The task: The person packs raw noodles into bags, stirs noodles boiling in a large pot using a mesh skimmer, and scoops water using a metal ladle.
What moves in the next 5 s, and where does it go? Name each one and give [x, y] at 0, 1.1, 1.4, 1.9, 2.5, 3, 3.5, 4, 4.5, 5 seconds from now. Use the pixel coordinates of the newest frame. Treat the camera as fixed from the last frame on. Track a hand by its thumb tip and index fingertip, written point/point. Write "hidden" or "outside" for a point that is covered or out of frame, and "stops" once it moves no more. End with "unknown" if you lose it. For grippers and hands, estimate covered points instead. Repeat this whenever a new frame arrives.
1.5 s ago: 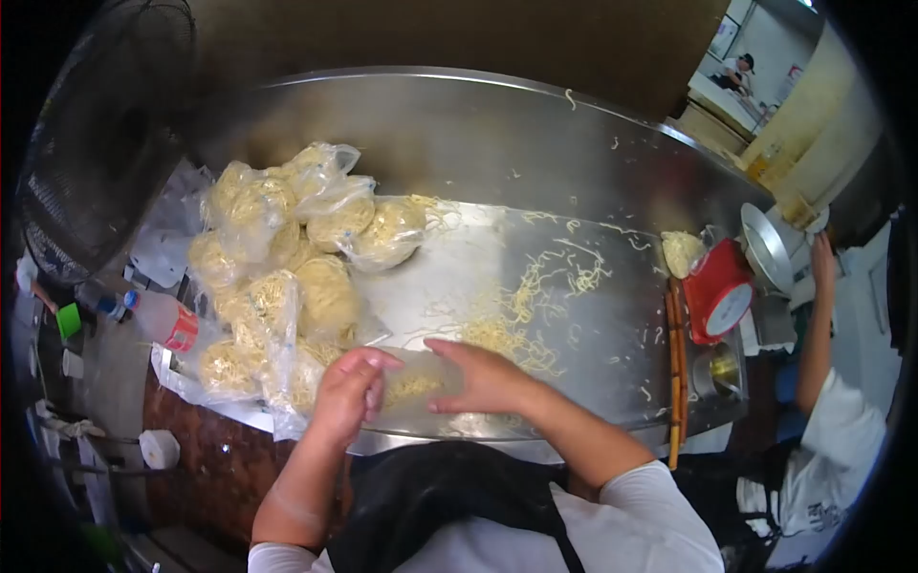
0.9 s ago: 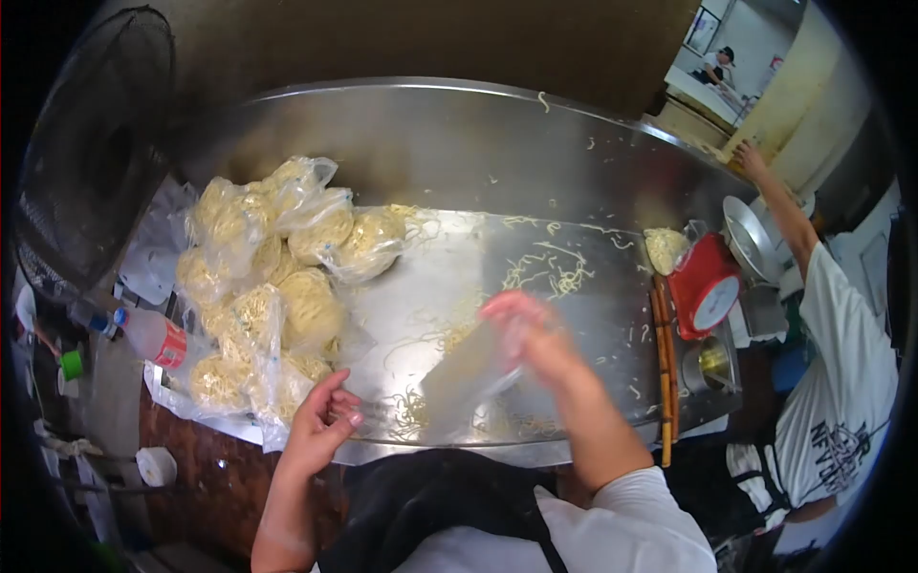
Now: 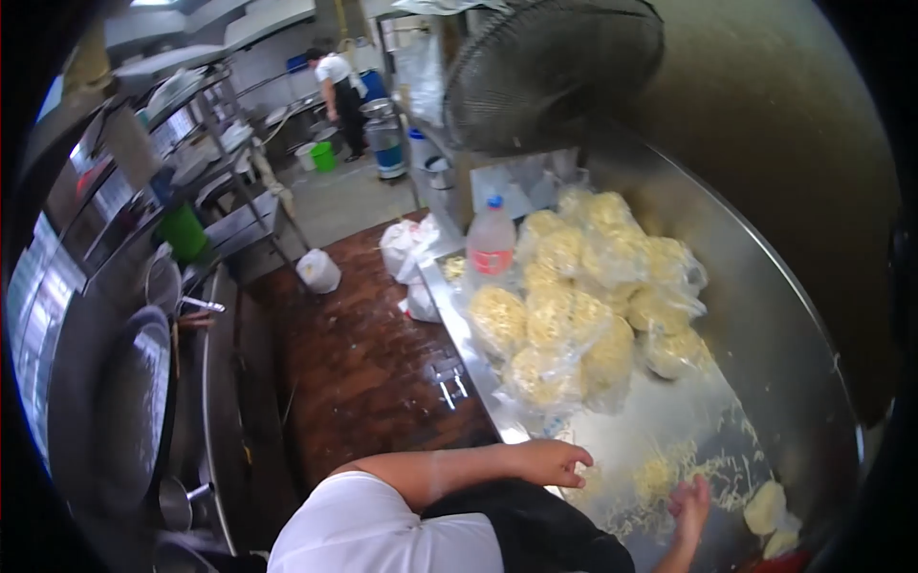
metal ladle: [178, 503] [178, 503] [178, 503] [178, 503] [173, 515] [247, 539] outside [303, 563] [209, 532] [187, 510]
left hand: [582, 485]/[588, 464] [380, 449]/[387, 433] [260, 423]/[262, 412] [206, 500]/[215, 512] [193, 500]/[194, 503] [273, 537]/[279, 534] outside [322, 551]/[325, 552] [228, 524]/[232, 529] [197, 512]/[201, 516]
right hand: [687, 488]/[696, 476] [478, 424]/[487, 411] [340, 425]/[341, 410] [289, 414]/[292, 407] [275, 363]/[276, 362] [276, 403]/[277, 402] [281, 401]/[287, 394] [286, 413]/[293, 405] [261, 413]/[269, 414] [173, 466]/[180, 469]

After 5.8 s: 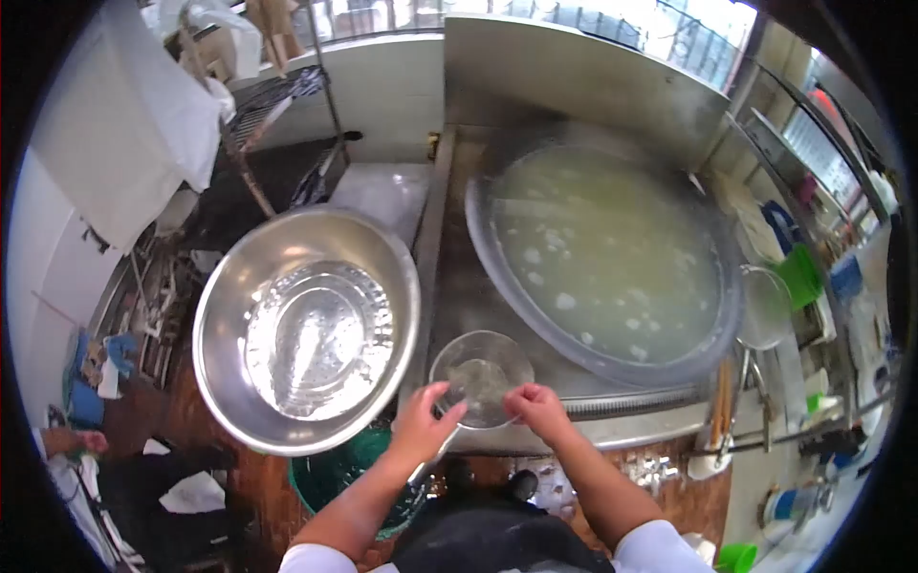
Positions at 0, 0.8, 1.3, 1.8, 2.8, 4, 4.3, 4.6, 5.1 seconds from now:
left hand: [459, 407]/[443, 389] [495, 333]/[496, 340] [487, 375]/[487, 368] [493, 344]/[497, 354] [473, 363]/[481, 366] [512, 419]/[516, 416] [553, 457]/[550, 453] [568, 489]/[563, 482] [487, 467]/[475, 457]
right hand: [507, 395]/[506, 399] [491, 342]/[478, 350] [493, 342]/[492, 358] [491, 339]/[487, 354] [483, 351]/[490, 373] [691, 418]/[682, 415] [687, 381]/[675, 376] [688, 369]/[673, 362] [700, 387]/[700, 388]

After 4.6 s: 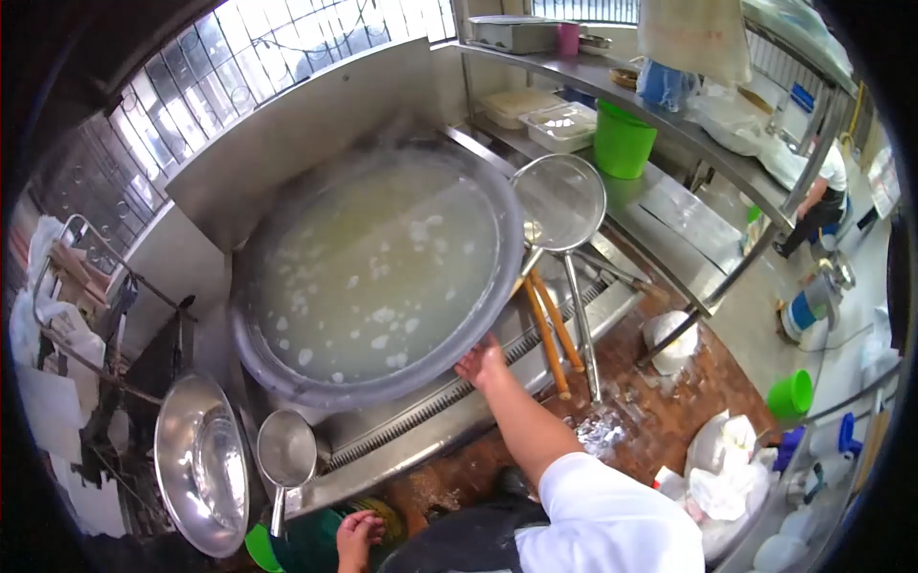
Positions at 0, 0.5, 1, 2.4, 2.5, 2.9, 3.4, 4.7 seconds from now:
metal ladle: [287, 448] [287, 448] [296, 447] [499, 489] [534, 496] [610, 492] [633, 478] [478, 523]
mesh skimmer with wooden handle: [555, 203] [555, 205] [609, 157] [720, 341] [718, 381] [662, 478] [664, 458] [640, 491]
left hand: [368, 516]/[370, 509] [292, 515]/[281, 510] [287, 512]/[275, 506] outside/[407, 569] outside [529, 572]/[529, 557] [570, 552]/[571, 536] outside
right hand: [486, 332]/[462, 336] [500, 346]/[504, 344] [552, 366]/[558, 362] [587, 487]/[597, 471] [602, 490]/[606, 477] [625, 494]/[615, 491] [654, 479]/[640, 475] [649, 507]/[646, 511]

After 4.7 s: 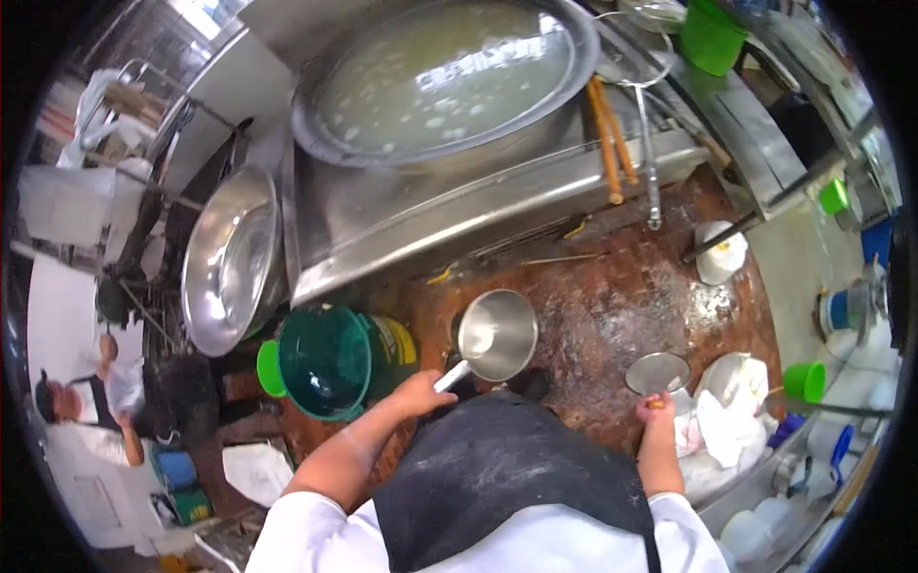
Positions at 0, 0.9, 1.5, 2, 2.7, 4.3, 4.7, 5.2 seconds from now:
metal ladle: [495, 335] [329, 376] [321, 357] [296, 317] [282, 263] stops
mesh skimmer with wooden handle: [657, 375] [684, 347] [702, 373] [729, 345] [855, 256] [437, 37] [370, 67] [328, 93]
left hand: [453, 400]/[442, 391] [350, 410]/[347, 412] [346, 410]/[346, 408] [309, 402]/[310, 393] [288, 336]/[294, 331] [319, 421]/[337, 432] [345, 392]/[361, 402] [353, 400]/[363, 409]
right hand: [664, 391]/[659, 393] [683, 402]/[677, 405] [694, 394]/[688, 399] [696, 366]/[691, 367] [756, 373]/[754, 358] [503, 89]/[507, 88] [453, 124]/[457, 122] [416, 171]/[420, 173]

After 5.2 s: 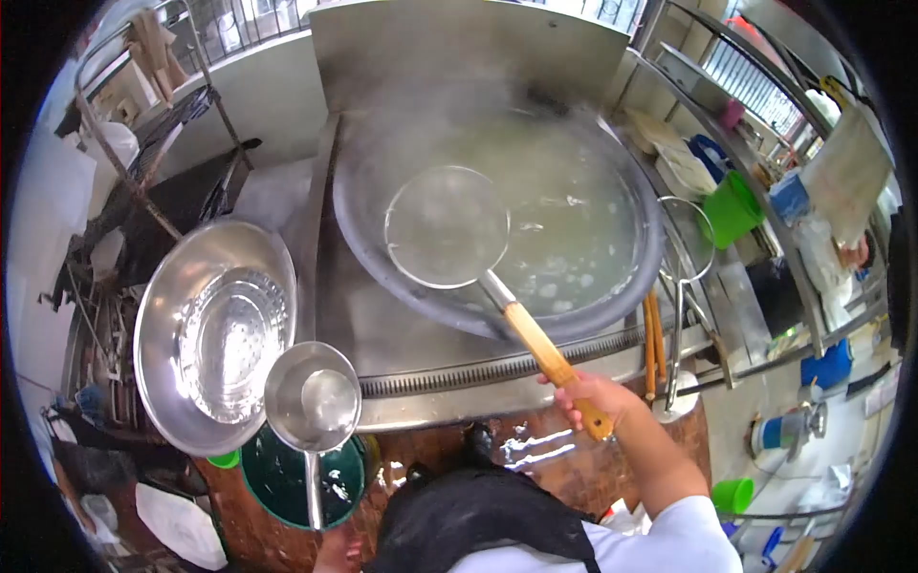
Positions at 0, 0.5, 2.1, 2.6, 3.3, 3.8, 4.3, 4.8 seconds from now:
mesh skimmer with wooden handle: [449, 229] [413, 264] [594, 138] [484, 146] [446, 225] [402, 257] [422, 221] [627, 150]
left hand: [347, 525]/[355, 533] [352, 508]/[358, 515] [357, 529]/[365, 533] [368, 531]/[372, 533] [353, 515]/[357, 516] [353, 506]/[359, 508] [357, 505]/[361, 508] [358, 516]/[364, 522]
right hand: [561, 396]/[546, 384] [563, 475]/[561, 446] [612, 238]/[613, 237] [529, 244]/[528, 247] [546, 392]/[531, 380] [541, 466]/[544, 440] [564, 446]/[572, 420] [637, 273]/[641, 266]

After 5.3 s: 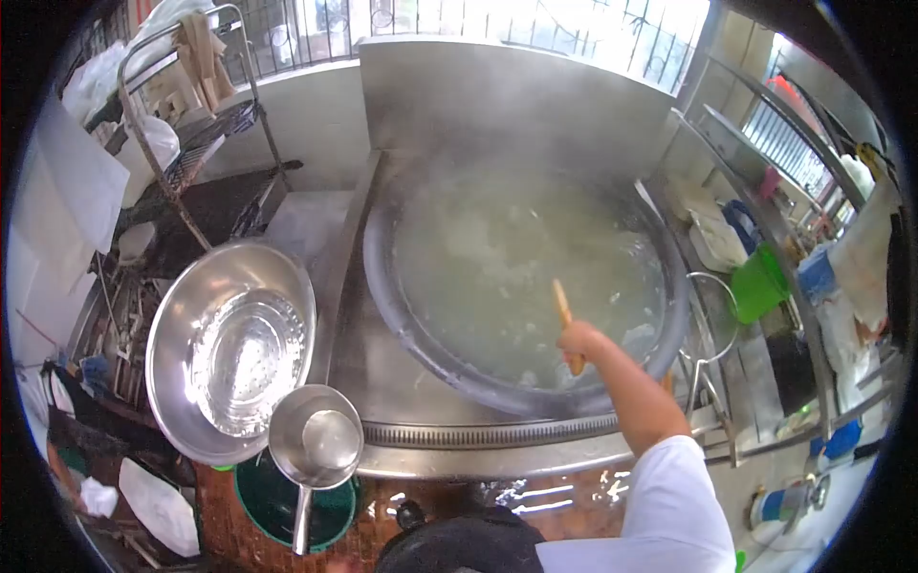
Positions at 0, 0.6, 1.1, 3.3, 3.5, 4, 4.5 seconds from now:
mesh skimmer with wooden handle: [535, 236] [483, 302] [434, 334] hidden [514, 214] [459, 246] [650, 198]
left hand: [353, 547]/[359, 552] [336, 527]/[339, 531] [337, 533]/[345, 537] unknown
right hand: [561, 345]/[561, 347] [549, 465]/[538, 451] [540, 540]/[542, 520] unknown

